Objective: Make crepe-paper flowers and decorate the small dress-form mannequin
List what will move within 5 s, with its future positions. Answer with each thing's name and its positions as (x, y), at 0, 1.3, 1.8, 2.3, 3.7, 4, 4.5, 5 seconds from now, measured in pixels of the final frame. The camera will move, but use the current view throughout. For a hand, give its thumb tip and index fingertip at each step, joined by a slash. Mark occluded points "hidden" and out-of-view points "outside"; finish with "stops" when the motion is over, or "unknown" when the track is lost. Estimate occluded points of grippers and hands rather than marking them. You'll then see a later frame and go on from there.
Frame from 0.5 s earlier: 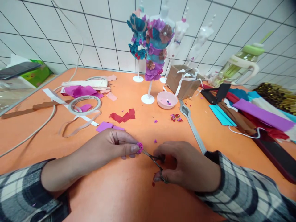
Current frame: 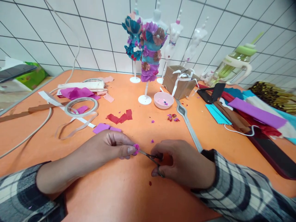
small silver scissors: (152, 158) (153, 160) (153, 160) (153, 161) (153, 159) (156, 151) (152, 143) hidden
purple crepe-paper flower: (136, 149) (136, 150) (136, 150) (136, 149) (135, 148) (135, 146) (132, 144) (134, 146)
left hand: (136, 152)/(136, 155) (136, 153)/(137, 155) (136, 153)/(137, 155) (136, 154)/(137, 155) (136, 153)/(136, 154) (136, 150)/(136, 151) (135, 145)/(133, 150) (136, 147)/(134, 155)
right hand: (154, 173)/(154, 162) (154, 174)/(154, 165) (154, 174)/(154, 166) (154, 173)/(153, 166) (153, 175)/(154, 165) (155, 164)/(160, 155) (156, 145)/(152, 139) (140, 146)/(137, 145)

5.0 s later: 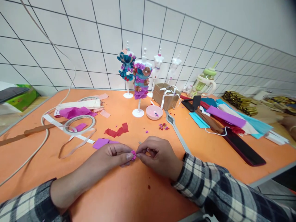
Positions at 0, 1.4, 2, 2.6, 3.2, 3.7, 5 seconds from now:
purple crepe-paper flower: (134, 155) (135, 157) (136, 164) (137, 165) (138, 159) (137, 161) (151, 132)
mini mannequin in purple and light-blue paper dress: (141, 83) (141, 83) (141, 83) (141, 83) (141, 83) (141, 83) (110, 58)
left hand: (136, 156)/(134, 163) (136, 159)/(136, 161) (139, 166)/(136, 167) (137, 166)/(124, 167) (137, 158)/(135, 156) (138, 159)/(133, 166) (128, 90)/(128, 92)
right hand: (139, 155)/(137, 155) (142, 155)/(138, 148) (138, 163)/(138, 159) (138, 166)/(139, 164) (140, 159)/(140, 158) (138, 160)/(138, 159) (153, 133)/(152, 133)

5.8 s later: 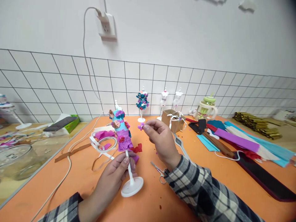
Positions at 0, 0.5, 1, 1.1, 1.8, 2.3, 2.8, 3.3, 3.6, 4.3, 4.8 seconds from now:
purple crepe-paper flower: (141, 126) (132, 138) (134, 137) (134, 135) (157, 151) stops
mini mannequin in purple and light-blue paper dress: (122, 134) (124, 137) (125, 137) (124, 137) (125, 137) (126, 136) (127, 136) (131, 138) (140, 143) (142, 145) (144, 144)
small red and magenta paper flower: (176, 149) (176, 149) (176, 149) (176, 149) (176, 149) (176, 149) (176, 149) (170, 135) (152, 152) (153, 154) (155, 154)
left hand: (132, 158)/(135, 156) (136, 159)/(137, 158) (136, 160)/(137, 160) (136, 159)/(136, 159) (137, 160)/(137, 157) (138, 160)/(137, 158) (138, 160)/(137, 160) (141, 163)/(140, 161) (145, 169)/(146, 172) (145, 172)/(146, 179) (146, 172)/(148, 176)
right hand: (144, 127)/(144, 128) (132, 138)/(133, 138) (133, 137)/(134, 138) (137, 133)/(138, 135) (172, 140)/(173, 140) (178, 143)/(177, 144) (177, 148)/(179, 148) (169, 134)/(166, 138) (150, 150)/(152, 152) (150, 151)/(153, 151) (157, 153)/(152, 152)

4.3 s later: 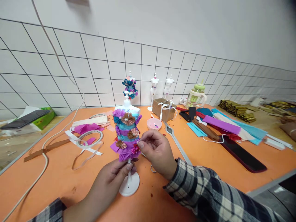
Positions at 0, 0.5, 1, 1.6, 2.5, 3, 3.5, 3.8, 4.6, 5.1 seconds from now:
mini mannequin in purple and light-blue paper dress: (128, 137) (130, 136) (115, 130) (114, 129) (116, 130) (119, 130) (122, 130) (122, 132) (124, 132) (121, 131)
small brown and purple paper flower: (160, 136) (160, 136) (160, 136) (160, 135) (118, 124) (120, 123) (123, 121) stops
left hand: (133, 165)/(135, 172) (133, 165)/(136, 169) (124, 153)/(127, 152) (125, 154)/(125, 153) (127, 156)/(126, 156) (128, 157)/(128, 157) (127, 160)/(128, 161) (127, 160)/(128, 163) (127, 161)/(128, 168) (127, 158)/(128, 157)
right hand: (137, 143)/(141, 142) (144, 144)/(139, 144) (160, 126)/(158, 126) (162, 134)/(160, 133) (118, 125)/(121, 124) (124, 124)/(122, 124) (127, 121)/(125, 121) (128, 122)/(126, 123) (130, 123)/(127, 122) (131, 123)/(127, 121)

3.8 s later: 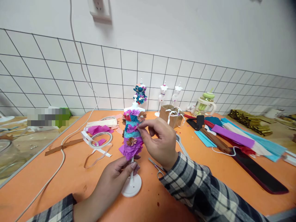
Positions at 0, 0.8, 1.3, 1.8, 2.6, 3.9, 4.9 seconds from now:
mini mannequin in purple and light-blue paper dress: (133, 135) (135, 135) (132, 134) (131, 133) (122, 131) (124, 133) (120, 131)
small red and brown paper flower: hidden hidden hidden hidden (171, 141) (125, 143) (134, 131)
left hand: (136, 164)/(137, 167) (136, 164)/(137, 172) (137, 162)/(137, 160) (136, 161)/(137, 162) (134, 155)/(132, 155) (133, 156)/(135, 159) (129, 155)/(126, 163)
right hand: (142, 127)/(140, 128) (143, 128)/(141, 127) (145, 128)/(142, 126) (150, 130)/(139, 125) (172, 141)/(170, 141) (126, 142)/(134, 139) (135, 132)/(144, 130)

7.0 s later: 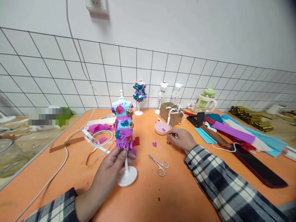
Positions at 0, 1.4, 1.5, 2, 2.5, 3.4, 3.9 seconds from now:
tiny red paper flower: (168, 142) (166, 138) (165, 137) (128, 150) (130, 141) (132, 140) hidden
left hand: (130, 150)/(130, 155) (130, 153)/(131, 156) (132, 153)/(132, 160) (129, 151)/(131, 156) (130, 152)/(133, 162) (131, 153)/(131, 164) (128, 149)/(129, 156)
right hand: (169, 136)/(169, 137) (167, 138)/(169, 138) (166, 138)/(168, 138) (128, 150)/(133, 148) (129, 142)/(132, 142) (129, 139)/(140, 147) (163, 122)/(160, 129)

